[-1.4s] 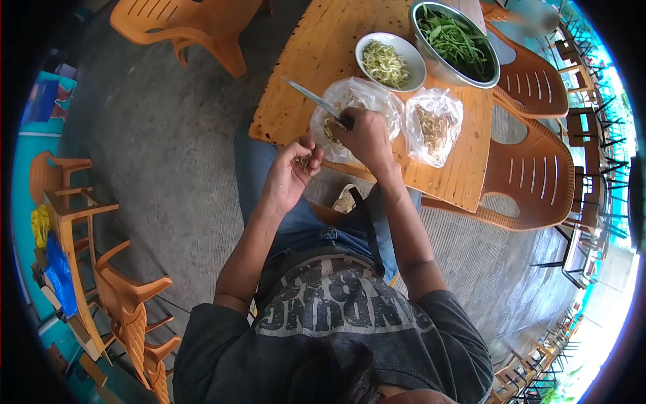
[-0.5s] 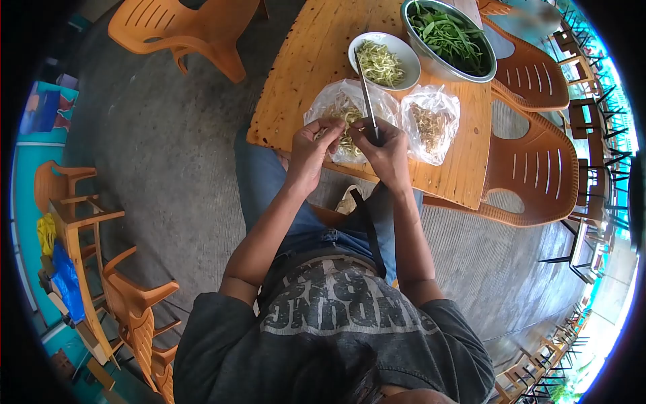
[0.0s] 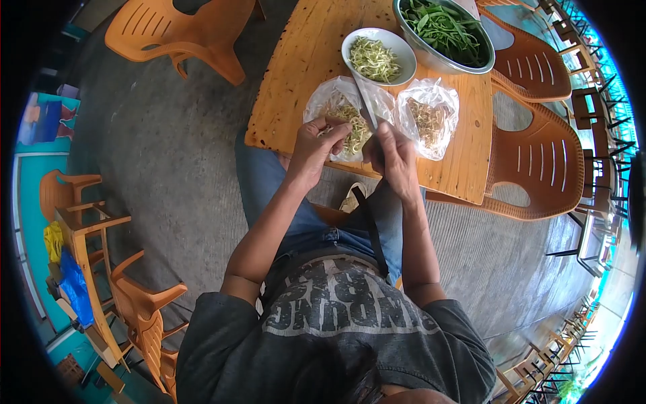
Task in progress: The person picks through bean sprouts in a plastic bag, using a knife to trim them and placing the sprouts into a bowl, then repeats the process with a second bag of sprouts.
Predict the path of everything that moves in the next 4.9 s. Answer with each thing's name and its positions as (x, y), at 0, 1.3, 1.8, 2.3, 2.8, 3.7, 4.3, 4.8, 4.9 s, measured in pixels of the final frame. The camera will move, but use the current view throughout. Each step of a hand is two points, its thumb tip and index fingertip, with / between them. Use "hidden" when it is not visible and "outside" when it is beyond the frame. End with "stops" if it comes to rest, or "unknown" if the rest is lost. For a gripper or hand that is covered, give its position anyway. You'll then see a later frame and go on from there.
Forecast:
black-handled kitchen knife: (369, 115) (379, 123) (450, 117) (328, 110) (371, 102) (350, 121) (433, 109) (446, 119) (390, 120)
small handful of bean sprouts: (326, 130) (350, 149) (311, 157) (296, 149) (314, 137) (323, 136) (316, 131) (286, 135) (286, 137)
left hand: (348, 126)/(350, 128) (370, 155)/(372, 154) (309, 142)/(322, 142) (293, 128)/(298, 138) (333, 128)/(337, 127) (347, 131)/(346, 131) (324, 125)/(322, 127) (281, 123)/(287, 124) (280, 124)/(286, 128)
right hand: (380, 125)/(364, 118) (387, 137)/(378, 130) (443, 129)/(445, 127) (339, 134)/(349, 123) (353, 117)/(351, 121) (363, 133)/(351, 126) (431, 120)/(415, 121) (431, 120)/(431, 110) (380, 120)/(388, 114)

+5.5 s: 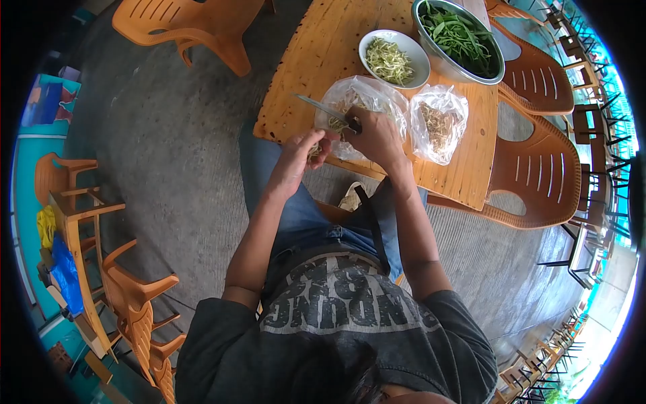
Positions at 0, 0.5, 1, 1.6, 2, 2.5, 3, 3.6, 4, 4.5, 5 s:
black-handled kitchen knife: (335, 114) (370, 105) (418, 125) (421, 142) (453, 131) (377, 109) (331, 109) (418, 115) (439, 134) (443, 138) (447, 136)
small handful of bean sprouts: (314, 151) (329, 127) (375, 121) (390, 129) (365, 145) (310, 134) (302, 137) (358, 137) (391, 126) (415, 128) (419, 142)
left hand: (320, 130)/(336, 139) (357, 120)/(357, 119) (403, 128)/(403, 125) (414, 138)/(410, 135) (375, 133)/(383, 133) (333, 132)/(319, 140) (324, 133)/(316, 136) (366, 121)/(373, 120) (395, 117)/(401, 117) (434, 131)/(436, 134) (438, 144)/(437, 146)
right hand: (348, 129)/(351, 120) (360, 129)/(367, 123) (433, 133)/(412, 122) (427, 148)/(419, 135) (447, 142)/(449, 137) (383, 128)/(387, 118) (344, 126)/(351, 122) (389, 130)/(385, 121) (427, 143)/(409, 138) (447, 150)/(446, 129) (450, 147)/(447, 136)

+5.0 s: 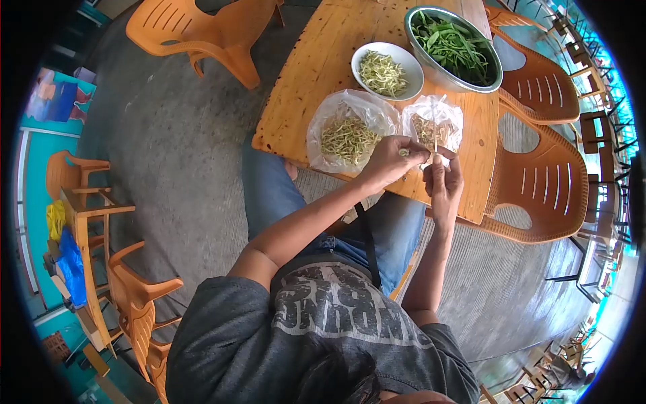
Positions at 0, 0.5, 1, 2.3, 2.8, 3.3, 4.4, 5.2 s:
black-handled kitchen knife: (435, 146) (451, 129) (325, 126) (452, 140) (446, 148) (434, 144) (326, 121) (362, 106)
small handful of bean sprouts: (407, 153) (319, 182) (293, 170) (406, 140) (419, 137) (413, 139) (281, 134) (304, 136)
left hand: (426, 155)/(426, 157) (326, 162)/(331, 169) (292, 153)/(301, 156) (423, 143)/(425, 146) (434, 140)/(434, 142) (432, 146)/(432, 146) (282, 114)/(282, 111) (322, 124)/(326, 126)
right hand: (437, 157)/(436, 146) (441, 141)/(443, 139) (344, 138)/(345, 132) (450, 144)/(431, 144) (454, 157)/(443, 141) (438, 156)/(436, 144) (341, 139)/(346, 138) (352, 134)/(353, 128)

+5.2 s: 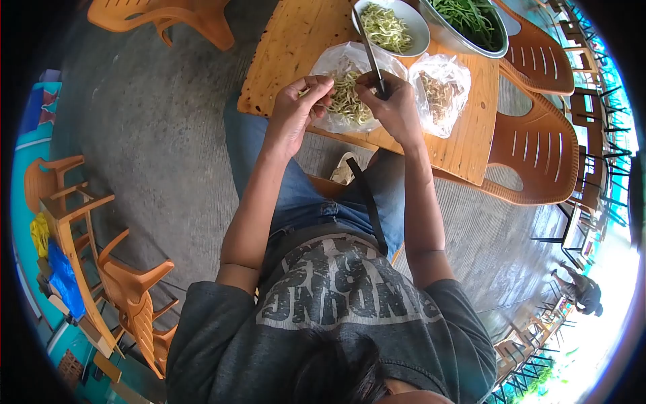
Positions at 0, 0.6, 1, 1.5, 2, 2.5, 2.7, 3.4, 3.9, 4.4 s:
black-handled kitchen knife: (371, 61) (375, 74) (357, 85) (358, 87) (354, 75) (409, 80) (405, 90) (361, 102) (362, 97) (353, 102)
small handful of bean sprouts: (306, 95) (306, 86) (315, 90) (321, 94) (304, 101) (341, 120) (340, 112) (320, 100) stops
left hand: (329, 81)/(331, 83) (333, 78)/(335, 78) (342, 81)/(343, 81) (346, 88)/(349, 86) (302, 76)/(309, 85) (349, 93)/(359, 96) (352, 90)/(359, 89) (350, 97)/(351, 94) (353, 104)/(355, 100) (346, 104)/(348, 103)
right hand: (361, 92)/(360, 85) (369, 91)/(372, 87) (370, 96)/(353, 88) (367, 99)/(355, 94) (363, 96)/(370, 90) (378, 89)/(378, 88) (374, 99)/(373, 98) (371, 110)/(367, 86) (370, 110)/(363, 94) (362, 111)/(358, 98)

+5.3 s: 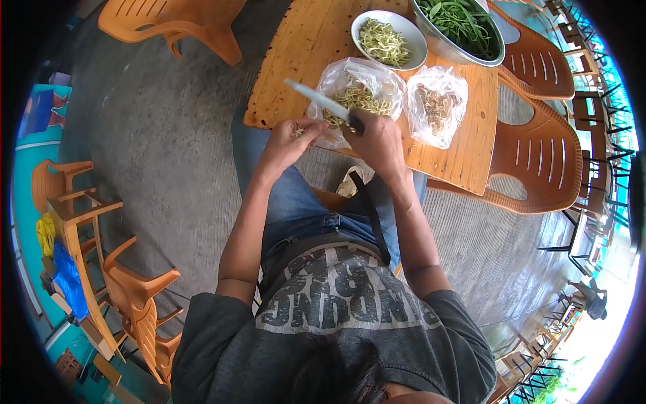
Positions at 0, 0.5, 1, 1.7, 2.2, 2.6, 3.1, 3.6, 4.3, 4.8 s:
black-handled kitchen knife: (330, 106) (345, 96) (378, 94) (358, 111) (364, 113) (358, 114) (359, 118) (352, 114) (353, 94) (328, 119)
small handful of bean sprouts: (299, 131) (293, 128) (323, 122) (316, 115) (313, 115) (314, 116) (317, 118) (318, 121) (292, 129) (304, 140)
left hand: (320, 126)/(327, 130) (317, 120)/(324, 122) (339, 100)/(346, 111) (342, 109)/(347, 108) (342, 108)/(346, 105) (341, 110)/(345, 107) (344, 113)/(346, 112) (347, 119)/(348, 119) (290, 110)/(300, 111) (309, 122)/(319, 129)
right hand: (348, 125)/(354, 121) (348, 119)/(350, 114) (364, 114)/(357, 109) (372, 118)/(355, 106) (377, 115)/(355, 107) (371, 118)/(353, 106) (371, 123)/(353, 111) (363, 121)/(354, 114) (364, 119)/(368, 112) (345, 137)/(352, 133)

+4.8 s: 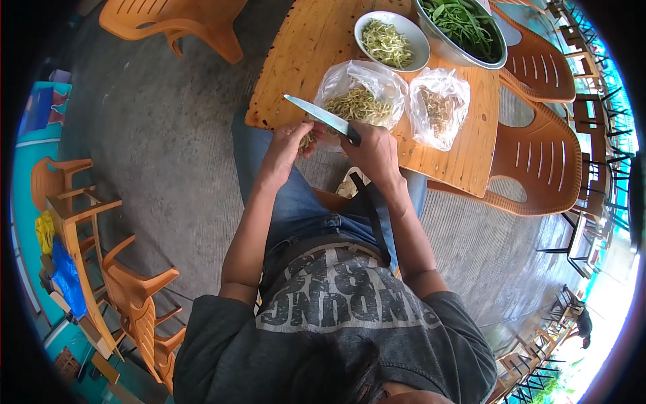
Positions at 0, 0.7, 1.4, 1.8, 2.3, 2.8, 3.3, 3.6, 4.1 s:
black-handled kitchen knife: (330, 120) (328, 123) (360, 98) (378, 98) (366, 107) (342, 115) (342, 112) (360, 100) (328, 106)
small handful of bean sprouts: (306, 141) (306, 145) (310, 128) (316, 126) (311, 119) (311, 116) (315, 117) (302, 124) (293, 132)
left hand: (311, 123)/(321, 130) (329, 144)/(325, 141) (340, 119)/(342, 115) (346, 116)/(349, 112) (338, 111)/(340, 110) (336, 114)/(337, 112) (340, 116)/(341, 116) (310, 108)/(317, 104) (293, 105)/(295, 121)
right hand: (347, 139)/(353, 135) (345, 142)/(349, 134) (350, 125)/(362, 124) (355, 120)/(356, 119) (356, 116)/(355, 122) (357, 122)/(351, 107) (354, 121)/(348, 111) (360, 121)/(368, 119) (337, 126)/(346, 118)

